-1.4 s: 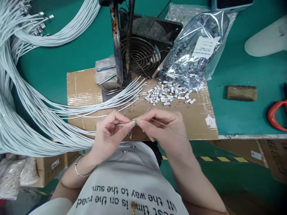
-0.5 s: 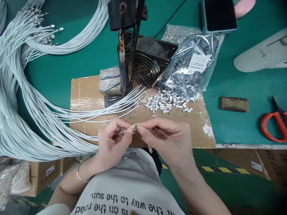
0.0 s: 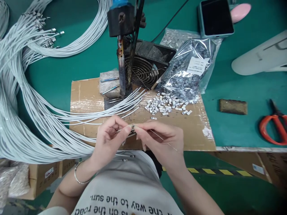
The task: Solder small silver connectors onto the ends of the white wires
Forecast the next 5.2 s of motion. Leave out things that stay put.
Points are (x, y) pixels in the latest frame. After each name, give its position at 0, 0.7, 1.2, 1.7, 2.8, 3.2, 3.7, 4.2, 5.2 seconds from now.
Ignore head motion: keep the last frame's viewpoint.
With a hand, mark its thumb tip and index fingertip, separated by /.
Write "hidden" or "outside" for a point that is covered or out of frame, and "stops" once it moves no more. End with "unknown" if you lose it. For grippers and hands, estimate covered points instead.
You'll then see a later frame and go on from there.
white wire: (121, 130) (123, 128) (120, 130) (115, 124) (113, 120) (114, 122) (114, 121) (114, 121) (110, 114)
small silver connector: hidden hidden hidden hidden (158, 114) (132, 115) (130, 116) (131, 115) (125, 107)
thin solder wire: (164, 140) (154, 142) (168, 139) (190, 131) (183, 131) (166, 127) (163, 125) (160, 126) (144, 136)
left hand: (131, 125)/(128, 133) (131, 122)/(128, 128) (134, 125)/(131, 130) (128, 117)/(125, 122) (122, 113)/(122, 117) (125, 118)/(124, 121) (125, 118)/(125, 120) (125, 116)/(125, 119) (122, 109)/(120, 111)
right hand: (134, 128)/(132, 131) (134, 127)/(131, 129) (142, 121)/(140, 131) (170, 112)/(161, 124) (158, 114)/(158, 116) (136, 113)/(132, 114) (131, 114)/(128, 113) (136, 111)/(129, 113) (130, 124)/(131, 129)

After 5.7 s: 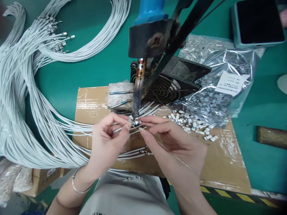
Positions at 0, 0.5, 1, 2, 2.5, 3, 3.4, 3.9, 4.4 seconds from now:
thin solder wire: (170, 152) (171, 147) (168, 144) stops
right hand: (143, 129)/(146, 137) (143, 124)/(147, 132) (142, 124)/(147, 132) (141, 125)/(144, 132) (141, 124)/(145, 131) (141, 124)/(144, 131) stops

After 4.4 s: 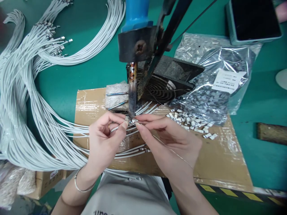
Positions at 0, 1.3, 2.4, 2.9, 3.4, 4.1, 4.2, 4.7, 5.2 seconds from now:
thin solder wire: (163, 144) (163, 145) (164, 146) (163, 147) (163, 147) (162, 149) (162, 149) (163, 150) (173, 151)
left hand: (130, 123)/(126, 126) (128, 122)/(127, 126) (128, 122)/(126, 127) (130, 123)/(127, 127) (130, 124)/(128, 128) (129, 124)/(129, 128) (130, 124)/(128, 128) (129, 125)/(130, 128) (128, 128)/(129, 130)
right hand: (138, 124)/(140, 131) (138, 125)/(140, 132) (138, 125)/(138, 131) (138, 125)/(137, 131) (138, 125)/(138, 131) (139, 125)/(137, 131) (139, 125)/(137, 131) (139, 125)/(139, 129) (156, 127)/(154, 135)

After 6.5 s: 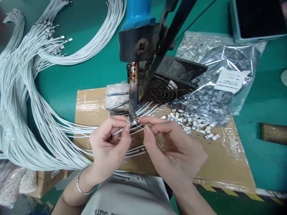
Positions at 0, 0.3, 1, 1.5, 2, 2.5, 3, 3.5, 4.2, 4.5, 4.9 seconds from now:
white wire: (117, 132) (118, 132) (118, 132) (118, 132) (119, 137) (127, 161) (130, 172) (131, 171) (131, 169) (130, 168) (130, 166)
small silver connector: (135, 122) (135, 122) (136, 122) (135, 122) (136, 126) (144, 146) (147, 154) (148, 156) (149, 155) (149, 154) (148, 158)
thin solder wire: (166, 153) (166, 152) (166, 152) (166, 153) (173, 154) (178, 170) (182, 174) (184, 176) (184, 177) (185, 175) (181, 178)
left hand: (129, 127)/(129, 129) (129, 127)/(130, 130) (128, 127)/(131, 130) (128, 127)/(131, 130) (128, 131)/(130, 134) (138, 153)/(139, 156) (141, 162)/(142, 168) (143, 163)/(144, 169) (142, 160)/(142, 165) stops
right hand: (144, 130)/(146, 136) (144, 129)/(146, 137) (144, 129)/(145, 135) (144, 128)/(145, 135) (151, 126)/(152, 129) (148, 136)/(153, 156) (147, 142)/(155, 163) (150, 144)/(156, 164) (152, 145)/(158, 167) (150, 144)/(158, 167) (154, 150)/(157, 169)

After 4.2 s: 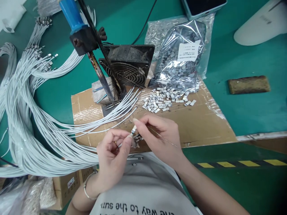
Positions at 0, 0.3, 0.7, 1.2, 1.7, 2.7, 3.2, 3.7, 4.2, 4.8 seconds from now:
white wire: (122, 144) (121, 144) (121, 142) (121, 139) (121, 139) (127, 142) (134, 161) hidden hidden hidden
small silver connector: (134, 129) (134, 129) (133, 131) (134, 130) (134, 129) (143, 133) hidden hidden hidden hidden
thin solder wire: (161, 137) (162, 135) (158, 137) (157, 140) (158, 140) hidden hidden hidden (154, 118) (151, 119)
brown rectangular block: (248, 85) (248, 85) (248, 85) (248, 85) (248, 85) (248, 85) (203, 93) (160, 102) (119, 109) (119, 114)
bunch of white wires with connectors: (136, 139) (136, 139) (136, 139) (136, 139) (136, 139) (138, 140) (137, 160) (123, 154) stops
left hand: (131, 135)/(130, 138) (130, 133)/(129, 139) (130, 134)/(129, 139) (130, 134)/(128, 136) (130, 134)/(129, 137) (129, 141)/(132, 141) (130, 158)/(134, 162) (121, 149)/(126, 147) (113, 115)/(111, 107) (113, 119)/(112, 113)
right hand: (134, 120)/(143, 137) (132, 119)/(143, 137) (135, 123)/(140, 137) (137, 126)/(138, 136) (136, 123)/(138, 134) outside unknown

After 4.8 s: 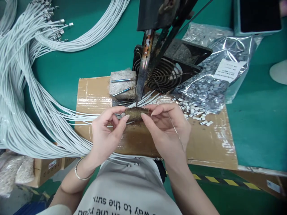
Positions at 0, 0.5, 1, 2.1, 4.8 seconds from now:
thin solder wire: (176, 130) (202, 136) (234, 142) (173, 143) (201, 174)
brown rectangular block: (137, 114) (197, 118) (281, 124) (281, 124) hidden
white wire: hidden (122, 127) (105, 142) (120, 140) (118, 135)
left hand: (126, 117)/(127, 111) (115, 126)/(119, 128) (150, 154)/(145, 156) (145, 133)/(136, 140) (138, 129)/(131, 133)

